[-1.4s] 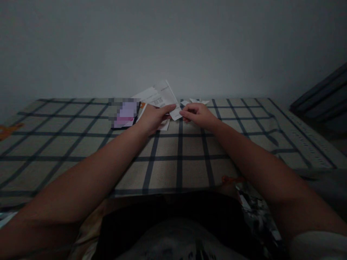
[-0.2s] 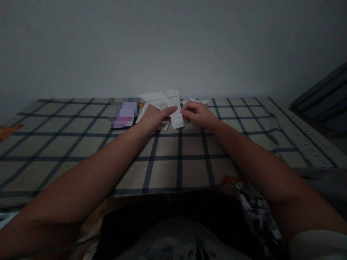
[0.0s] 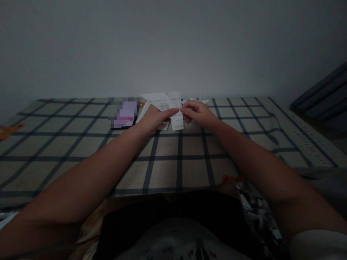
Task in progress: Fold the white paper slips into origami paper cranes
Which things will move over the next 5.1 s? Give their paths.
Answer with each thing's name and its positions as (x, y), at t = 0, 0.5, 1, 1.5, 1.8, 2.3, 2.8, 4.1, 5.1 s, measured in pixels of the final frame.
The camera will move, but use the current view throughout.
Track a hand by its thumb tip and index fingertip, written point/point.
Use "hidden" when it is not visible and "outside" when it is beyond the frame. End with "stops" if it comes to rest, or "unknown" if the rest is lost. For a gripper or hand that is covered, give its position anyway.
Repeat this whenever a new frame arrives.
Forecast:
folded white printed paper sheet: (169, 105) (171, 106) (172, 106) (173, 107) (173, 107) (173, 107) (175, 108) (178, 108) (178, 118)
left hand: (180, 109)/(176, 106) (180, 109)/(178, 107) (181, 111)/(180, 107) (181, 111)/(180, 108) (180, 112)/(179, 108) (178, 104)/(176, 114) (181, 111)/(181, 112) (179, 106)/(179, 106) (181, 111)/(176, 112)
right hand: (178, 110)/(182, 114) (179, 108)/(183, 113) (180, 106)/(185, 111) (179, 103)/(186, 108) (179, 105)/(186, 109) (179, 104)/(186, 106) (180, 104)/(188, 108) (181, 102)/(186, 105) (183, 103)/(181, 101)

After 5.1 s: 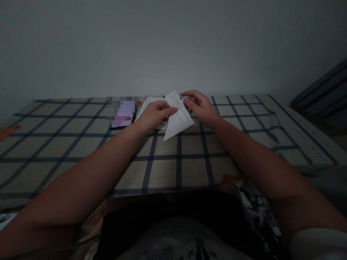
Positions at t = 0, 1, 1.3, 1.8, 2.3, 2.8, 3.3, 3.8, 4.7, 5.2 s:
folded white printed paper sheet: (177, 117) (175, 123) (176, 124) (176, 122) (177, 123) (174, 125) (176, 126) (174, 120) (170, 117) (171, 120)
left hand: (180, 110)/(175, 111) (174, 105)/(173, 104) (178, 104)/(173, 107) (172, 100)/(168, 99) (175, 102)/(171, 106) (177, 104)/(172, 109) (178, 107)/(174, 111) (177, 105)/(173, 108) (175, 104)/(172, 104) (178, 108)/(173, 108)
right hand: (182, 101)/(180, 100) (176, 111)/(179, 116) (176, 112)/(179, 116) (177, 111)/(181, 115) (178, 111)/(180, 115) (177, 114)/(181, 119) (176, 112)/(179, 116) (176, 112)/(181, 115) (177, 109)/(182, 116) (177, 111)/(185, 118)

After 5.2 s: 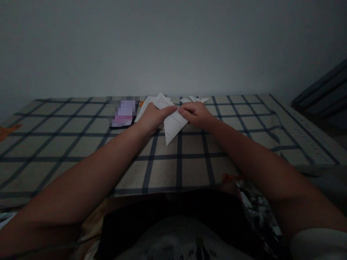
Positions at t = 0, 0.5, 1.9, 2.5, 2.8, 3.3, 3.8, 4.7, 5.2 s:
folded white printed paper sheet: (172, 120) (172, 121) (169, 116) (172, 121) (177, 124) (178, 126) (176, 124) (164, 108) (173, 118)
left hand: (179, 107)/(174, 107) (178, 105)/(174, 107) (171, 99)/(167, 103) (172, 100)/(168, 105) (178, 105)/(173, 108) (179, 108)/(175, 111) (176, 105)/(173, 109) (158, 88)/(152, 95) (170, 100)/(166, 103)
right hand: (177, 111)/(185, 117) (178, 111)/(183, 117) (178, 112)/(184, 118) (178, 112)/(184, 118) (179, 112)/(184, 117) (177, 111)/(181, 110) (179, 112)/(181, 112) (185, 110)/(188, 110) (177, 112)/(184, 118)

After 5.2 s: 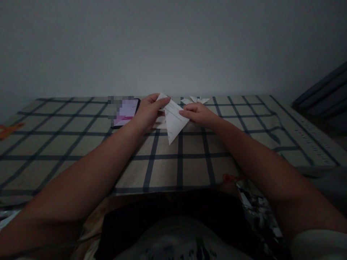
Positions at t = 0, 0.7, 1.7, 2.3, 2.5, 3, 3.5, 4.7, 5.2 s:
folded white printed paper sheet: (173, 118) (176, 115) (174, 130) (178, 136) (178, 136) (177, 137) (176, 138) (175, 136) (176, 131)
left hand: (171, 100)/(167, 103) (169, 97)/(165, 100) (178, 115)/(176, 114) (180, 114)/(175, 116) (179, 113)/(176, 115) (177, 115)/(176, 116) (176, 117)/(176, 118) (178, 115)/(177, 116) (178, 114)/(175, 115)
right hand: (178, 112)/(185, 118) (180, 109)/(190, 116) (181, 106)/(184, 108) (179, 112)/(180, 111) (179, 113)/(181, 112) (179, 114)/(180, 114) (178, 116)/(181, 117) (178, 115)/(180, 115) (179, 114)/(180, 113)

